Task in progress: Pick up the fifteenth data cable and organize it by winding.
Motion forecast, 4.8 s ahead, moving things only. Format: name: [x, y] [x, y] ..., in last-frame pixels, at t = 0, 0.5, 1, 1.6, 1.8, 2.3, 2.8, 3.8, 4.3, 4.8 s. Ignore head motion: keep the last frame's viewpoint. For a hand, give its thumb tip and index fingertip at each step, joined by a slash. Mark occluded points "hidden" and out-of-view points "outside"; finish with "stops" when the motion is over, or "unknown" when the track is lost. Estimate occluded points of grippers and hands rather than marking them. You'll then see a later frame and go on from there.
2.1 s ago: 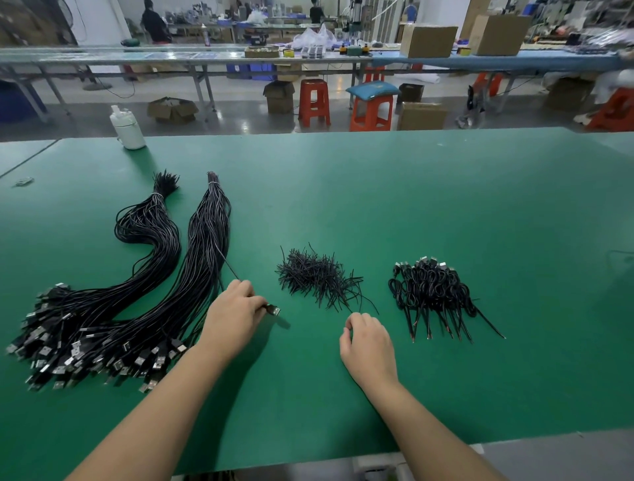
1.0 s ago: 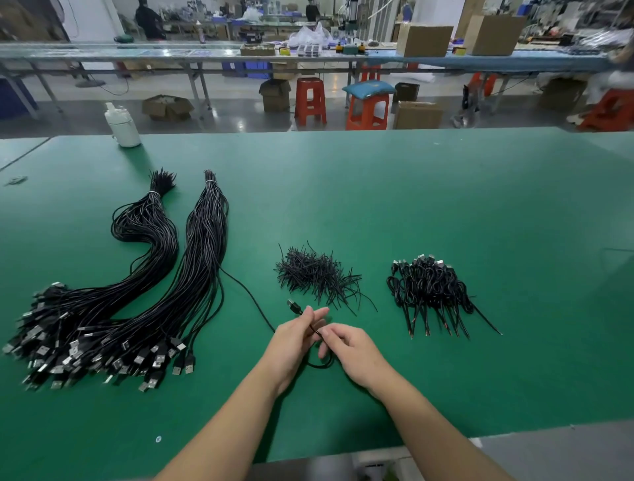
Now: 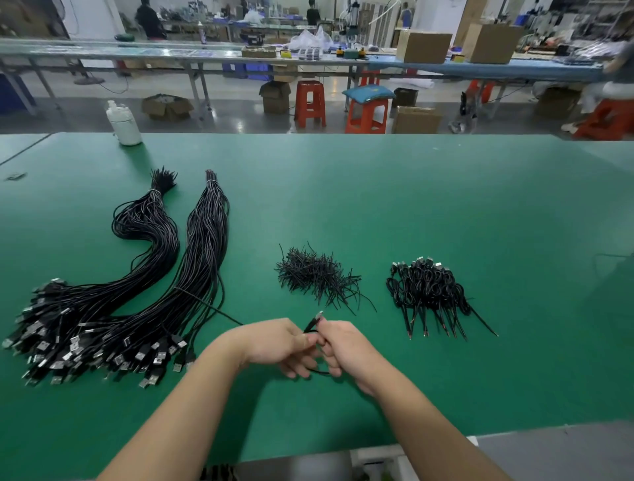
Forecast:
black USB data cable: [311, 347] [300, 349] [308, 354] [309, 310] [336, 310] [321, 293] [320, 316] [328, 315] [312, 308] [342, 298]
left hand: [316, 332]/[316, 357] [313, 308]/[325, 331] [316, 312]/[318, 341] [302, 256]/[323, 262] [338, 287]/[340, 316] [314, 273]/[332, 276] [322, 271]/[322, 302] [319, 296]/[321, 319] [321, 308]/[321, 315] [325, 296]/[323, 303]
right hand: [317, 314]/[322, 341] [322, 318]/[320, 345] [326, 318]/[334, 342] [315, 312]/[333, 338] [342, 296]/[356, 320] [322, 302]/[323, 323] [310, 329]/[316, 287] [323, 324]/[323, 307] [325, 326]/[318, 320] [341, 310]/[337, 324]

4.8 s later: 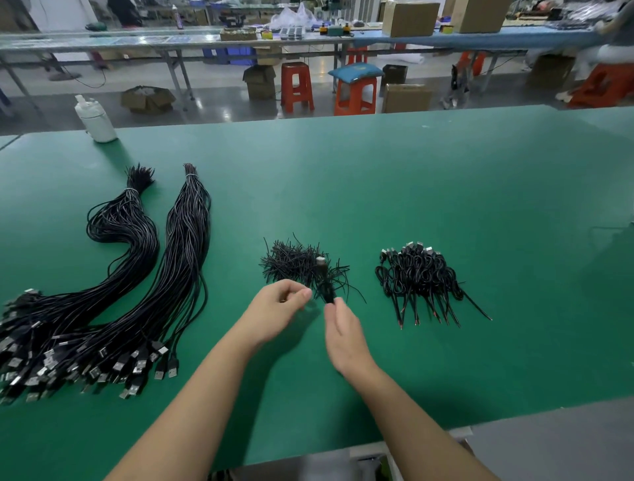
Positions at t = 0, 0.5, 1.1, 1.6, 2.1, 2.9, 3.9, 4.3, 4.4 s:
black USB data cable: [328, 292] [336, 290] [316, 301] [315, 303] [317, 307] [311, 318] [301, 330] [304, 331] [307, 329]
black twist tie: hidden [316, 285] [311, 313] [311, 314] [319, 307] [313, 312] [305, 323] hidden hidden
left hand: [309, 292]/[307, 299] [316, 293]/[315, 285] [309, 315]/[314, 312] [305, 319]/[311, 317] [304, 318]/[313, 317] [306, 308]/[308, 314] [303, 314]/[297, 329] [301, 320]/[298, 329] [301, 316]/[297, 321]
right hand: [328, 304]/[324, 319] [334, 301]/[336, 321] [319, 311]/[320, 325] [318, 309]/[320, 322] [318, 313]/[317, 325] [311, 320]/[313, 327] [306, 333]/[310, 340] [308, 343]/[309, 343] [310, 339]/[312, 342]

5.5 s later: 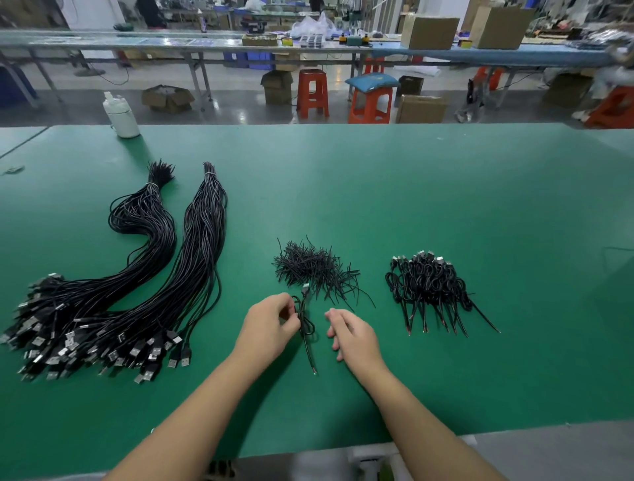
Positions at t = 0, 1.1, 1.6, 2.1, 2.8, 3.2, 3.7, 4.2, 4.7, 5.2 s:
black USB data cable: [306, 323] [317, 324] [309, 318] [319, 321] [318, 308] [328, 321] [319, 314] [328, 322] [322, 308] [328, 329]
black twist tie: [299, 316] [312, 320] [303, 316] [315, 315] [313, 308] [320, 309] [314, 311] [319, 315] [317, 311] [321, 317]
left hand: [295, 315]/[291, 319] [308, 321]/[311, 317] [296, 320]/[300, 321] [311, 313]/[309, 317] [308, 306]/[306, 311] [303, 325]/[309, 319] [309, 311]/[307, 317] [309, 313]/[311, 319] [314, 313]/[311, 319] [304, 324]/[314, 322]
right hand: [332, 310]/[322, 320] [311, 318]/[304, 323] [325, 306]/[333, 281] [319, 309]/[311, 311] [318, 309]/[317, 316] [323, 299]/[325, 299] [320, 307]/[316, 306] [328, 312]/[314, 302] [324, 309]/[320, 304] [320, 306]/[314, 327]

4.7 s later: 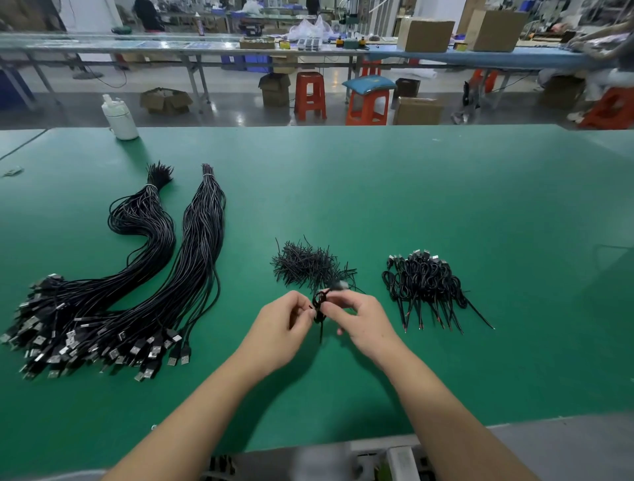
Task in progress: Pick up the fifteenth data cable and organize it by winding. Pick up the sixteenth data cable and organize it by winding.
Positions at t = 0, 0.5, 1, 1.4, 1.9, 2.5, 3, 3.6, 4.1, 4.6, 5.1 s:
black USB data cable: [320, 305] [326, 325] [323, 322] [364, 310] [402, 291] hidden hidden hidden hidden hidden hidden
black USB data cable: hidden hidden hidden hidden hidden hidden [213, 282] [212, 286] [239, 280] [278, 319] [308, 336]
black twist tie: [315, 308] [319, 314] [320, 317] [363, 306] hidden hidden hidden hidden hidden hidden hidden
left hand: [312, 310]/[309, 316] [302, 321]/[311, 319] [314, 313]/[295, 307] [263, 304]/[254, 301] [251, 303]/[241, 303] [235, 307]/[231, 306] [226, 313]/[223, 306] [206, 317]/[217, 302] [281, 318]/[268, 320] [318, 310]/[336, 309] [318, 297]/[332, 287]
right hand: [321, 306]/[318, 302] [318, 303]/[312, 323] [319, 316]/[311, 322] [353, 299]/[361, 309] [391, 275]/[411, 278] [339, 318]/[341, 316] [341, 317]/[340, 319] [339, 319]/[338, 321] [342, 319]/[337, 320] [342, 316]/[334, 319] [318, 314]/[315, 331]

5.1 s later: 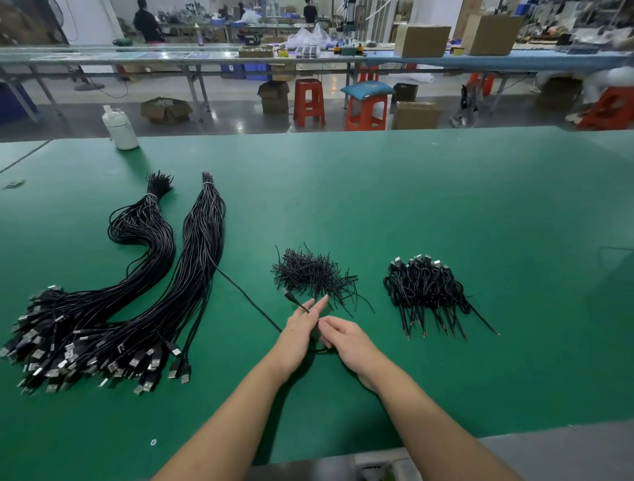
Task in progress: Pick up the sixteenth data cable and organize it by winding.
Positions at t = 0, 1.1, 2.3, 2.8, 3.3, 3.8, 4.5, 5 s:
black USB data cable: [309, 345] [295, 314] [312, 346] [289, 314] [318, 346] [310, 342] [303, 320] [318, 331]
left hand: [319, 305]/[333, 295] [309, 276]/[331, 296] [312, 353]/[299, 377] [271, 282]/[292, 280] [312, 352]/[296, 374] [292, 346]/[296, 347] [305, 290]/[320, 310] [325, 298]/[334, 324]
right hand: [319, 322]/[316, 341] [322, 318]/[329, 348] [325, 321]/[329, 350] [314, 329]/[328, 354] [310, 346]/[307, 351] [309, 343]/[302, 340] [309, 348]/[300, 345] [305, 351]/[308, 325]

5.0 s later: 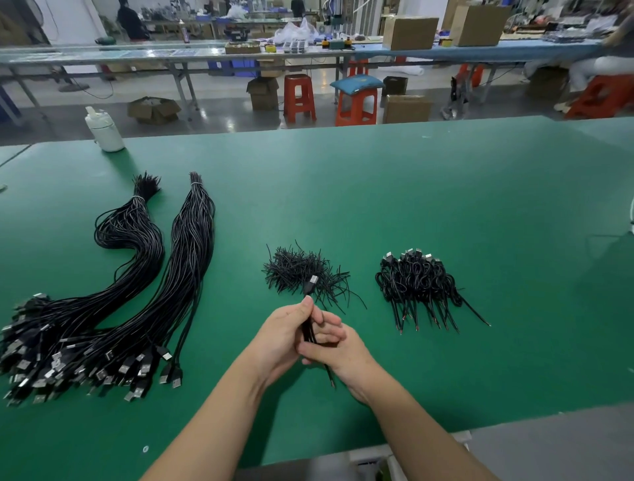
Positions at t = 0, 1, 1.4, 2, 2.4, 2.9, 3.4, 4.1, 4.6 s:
black USB data cable: [309, 330] [312, 330] [309, 312] [334, 305] [330, 306] [323, 312] [322, 313] [323, 325] [314, 332]
black twist tie: hidden hidden hidden hidden [292, 294] [314, 316] [323, 321] [328, 315] [315, 326]
left hand: [315, 296]/[324, 322] [310, 308]/[306, 320] [314, 302]/[310, 317] [313, 294]/[298, 298] [293, 293]/[289, 300] [313, 316]/[320, 318] [314, 339]/[314, 334] [312, 319]/[320, 322] [305, 321]/[313, 327]
right hand: [297, 350]/[299, 324] [306, 339]/[303, 334] [313, 324]/[313, 338] [334, 314]/[332, 331] [331, 314]/[331, 333] [325, 320]/[326, 338] [326, 321]/[329, 335] [326, 326]/[326, 340] [311, 335]/[322, 347]

